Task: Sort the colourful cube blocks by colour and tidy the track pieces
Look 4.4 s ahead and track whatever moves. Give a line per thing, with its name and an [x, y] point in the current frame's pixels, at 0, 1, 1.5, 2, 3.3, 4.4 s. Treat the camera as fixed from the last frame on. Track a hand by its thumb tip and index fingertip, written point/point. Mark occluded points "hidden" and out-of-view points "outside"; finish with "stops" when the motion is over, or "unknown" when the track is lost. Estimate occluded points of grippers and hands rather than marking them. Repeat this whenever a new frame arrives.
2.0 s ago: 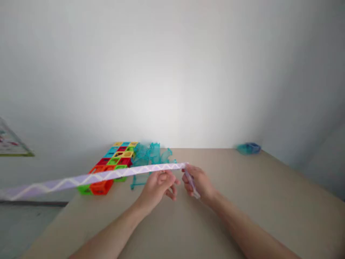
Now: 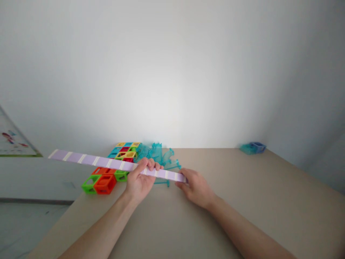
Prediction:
purple and white snake puzzle: [124, 166] [114, 209] [128, 184] [199, 151] [189, 144] [189, 144]
multicoloured cluster of cube blocks: [113, 170] [113, 170] [113, 170] [113, 170] [115, 166] [83, 240]
blue cube block: [117, 150] [117, 150] [117, 150] [117, 150] hidden [108, 195]
blue cube block: [113, 155] [113, 155] [113, 155] [113, 155] hidden [77, 218]
blue cube block: [128, 145] [128, 145] [128, 145] [128, 145] [128, 145] [123, 196]
red cube block: [125, 150] [125, 150] [125, 150] [125, 150] hidden [111, 208]
red cube block: [106, 162] [106, 162] [106, 162] [106, 162] hidden [61, 229]
red cube block: [128, 160] [128, 160] [128, 160] [128, 160] [126, 165] outside
yellow cube block: [120, 145] [120, 145] [120, 145] [120, 145] [120, 145] [115, 187]
left hand: [147, 161]/[147, 169] [53, 202]/[43, 204] [82, 156]/[41, 140] [166, 178]/[165, 165] [128, 166]/[127, 161] outside/[104, 246]
right hand: [178, 185]/[179, 182] [165, 208]/[161, 205] [168, 203]/[163, 194] [206, 156]/[203, 151] [196, 148]/[195, 144] [192, 168]/[188, 161]

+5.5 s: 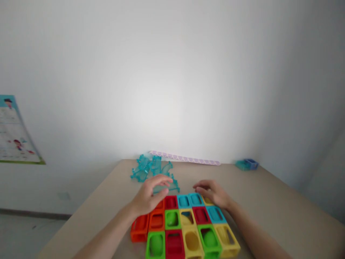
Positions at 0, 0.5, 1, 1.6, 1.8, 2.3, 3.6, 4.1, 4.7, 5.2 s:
blue cube block: [196, 200] [191, 204] [180, 191] [165, 190] [165, 189] [159, 183] [161, 203] [161, 200] stops
blue cube block: [184, 201] [184, 201] [184, 201] [177, 203] [178, 202] [179, 196] [173, 192] [173, 184] [179, 198] [186, 202]
yellow cube block: [208, 200] [208, 200] [208, 200] [208, 200] [208, 200] [208, 200] [208, 200] [208, 200] [202, 208] [199, 205]
left hand: [170, 191]/[177, 184] [175, 227]/[181, 203] [169, 221]/[174, 190] [164, 193]/[163, 188] [165, 192]/[163, 187] [158, 180]/[157, 177] [170, 203]/[175, 191] [165, 198]/[169, 189] [167, 200]/[166, 192] [169, 200]/[167, 191]
right hand: [197, 189]/[194, 191] [189, 201]/[190, 203] [184, 194]/[185, 195] [173, 213]/[177, 206] [174, 215]/[178, 204] [179, 204]/[186, 205] [176, 205]/[172, 200] [187, 193]/[180, 182] [198, 198]/[214, 211] [199, 213]/[197, 211]

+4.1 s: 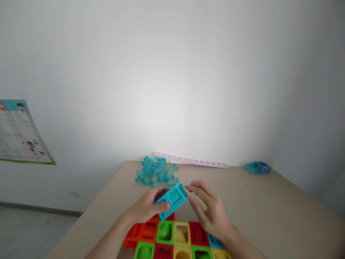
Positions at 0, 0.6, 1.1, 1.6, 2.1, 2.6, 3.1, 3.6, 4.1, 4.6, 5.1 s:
blue cube block: [165, 206] [166, 208] [169, 208] [168, 207] [163, 193] [194, 186] [189, 185] [190, 187] [192, 191] [194, 174] [201, 183]
blue cube block: [178, 196] [181, 206] [185, 206] [183, 201] [174, 183] [203, 175] [204, 183] [204, 188] [208, 196] [200, 190] [202, 197]
blue cube block: [217, 241] [217, 241] [217, 241] [217, 241] [203, 230] [202, 226] [222, 187] [218, 189] [222, 200] [203, 204] [201, 207]
yellow cube block: [204, 209] [212, 218] [212, 219] [198, 227] [178, 211] stops
left hand: [169, 205]/[174, 194] [172, 206]/[171, 196] [174, 206]/[172, 196] [174, 202]/[171, 194] [164, 182]/[162, 183] [195, 177]/[193, 184] [197, 180]/[193, 180] [198, 183]/[194, 182] [202, 203]/[198, 186] [195, 184]/[187, 165] [202, 198]/[199, 180]
right hand: [193, 200]/[186, 188] [204, 204]/[221, 219] [206, 221]/[203, 218] [201, 233]/[185, 205] [203, 233]/[202, 228] [199, 244]/[208, 234] [224, 183]/[220, 191] [217, 186]/[216, 185] [211, 208]/[208, 191] [204, 200]/[204, 179] [199, 206]/[199, 198]

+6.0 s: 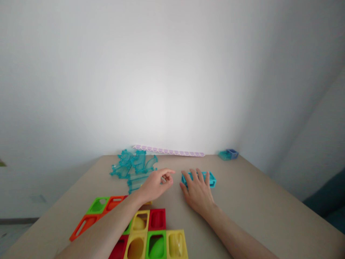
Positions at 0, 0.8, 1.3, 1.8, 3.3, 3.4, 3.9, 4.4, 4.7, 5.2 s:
blue cube block: [188, 179] [203, 176] stops
blue cube block: [198, 178] [213, 176] stops
blue cube block: [210, 180] [224, 176] stops
red cube block: [157, 219] [157, 219] [157, 219] [157, 219] [157, 219] [157, 219] [155, 214] [150, 213] [154, 207] [131, 194]
yellow cube block: [143, 199] [143, 199] [143, 199] [143, 199] [137, 197] [138, 197] [120, 201] stops
left hand: [172, 181]/[176, 175] [171, 184]/[176, 180] [157, 162]/[160, 163] [140, 164]/[142, 166] [114, 201]/[128, 189] [113, 201]/[128, 189] [113, 201]/[128, 189] [114, 200]/[128, 188] [114, 200]/[128, 188] [116, 197]/[129, 185]
right hand: [183, 183]/[183, 172] [177, 203]/[177, 204] outside/[167, 242] outside/[170, 240] [142, 197]/[156, 198] [144, 192]/[157, 195] [159, 232]/[166, 216] [152, 218]/[152, 224] [160, 206]/[161, 208] [130, 193]/[136, 198]

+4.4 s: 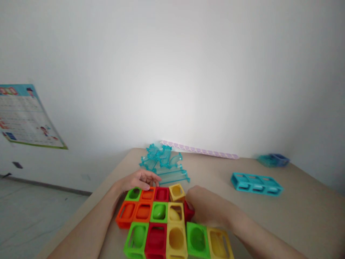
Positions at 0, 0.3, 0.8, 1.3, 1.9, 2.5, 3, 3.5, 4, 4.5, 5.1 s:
red cube block: [189, 211] [192, 205] [169, 188] [158, 177] [156, 168] [156, 168] [157, 169] [151, 170] [152, 179] [151, 177] [150, 176]
red cube block: [162, 194] [162, 194] [162, 194] [162, 194] [163, 195] [161, 197] [164, 196] [171, 187] [167, 175] [165, 172] [164, 170]
left hand: [149, 190]/[160, 181] [149, 190]/[161, 181] [152, 187]/[161, 179] [159, 182]/[161, 171] [159, 166]/[156, 164] [159, 167]/[157, 165] [160, 169]/[158, 166] [156, 170]/[158, 163] [160, 177]/[164, 171] [159, 173]/[160, 167] [158, 171]/[159, 169]
right hand: [188, 216]/[189, 222] [196, 206]/[198, 208] [166, 186]/[172, 193] [163, 191]/[166, 174] [162, 202]/[164, 198] [167, 199]/[163, 200] [169, 189]/[169, 196] [177, 172]/[177, 187] [169, 179]/[168, 179] [167, 186]/[171, 182] [155, 242]/[155, 246]

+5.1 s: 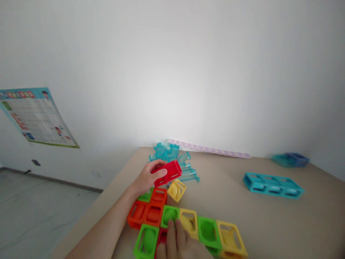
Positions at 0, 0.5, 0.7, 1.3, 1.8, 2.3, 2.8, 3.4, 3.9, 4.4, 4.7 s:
red cube block: [161, 176] [159, 175] [160, 175] [156, 172] [158, 172] [158, 170] [159, 171] [158, 169] [159, 170] [165, 172] [208, 190]
red cube block: [174, 170] [173, 169] [174, 168] [171, 171] [172, 172] [175, 172] [175, 173] [175, 173] [175, 173] [180, 174] [225, 191]
red cube block: [162, 238] [161, 244] [166, 228] [190, 178] [187, 172] [191, 175] [191, 177] [191, 180] [191, 176] [195, 175] [242, 193]
left hand: [168, 170]/[168, 168] [166, 169]/[168, 166] [166, 169]/[168, 167] [163, 169]/[162, 156] [166, 167]/[166, 160] [169, 181]/[165, 166] [169, 183]/[166, 166] [168, 180]/[164, 165] [168, 183]/[164, 165] [171, 184]/[170, 164] [169, 181]/[173, 164]
right hand: [167, 242]/[166, 246] [168, 230]/[166, 233] [172, 208]/[175, 219] [187, 167]/[192, 172] [180, 182]/[182, 161] [179, 183]/[185, 171] [179, 184]/[182, 170] [187, 166]/[182, 185] [181, 187]/[181, 168] [187, 182]/[183, 169] [237, 200]/[228, 185]

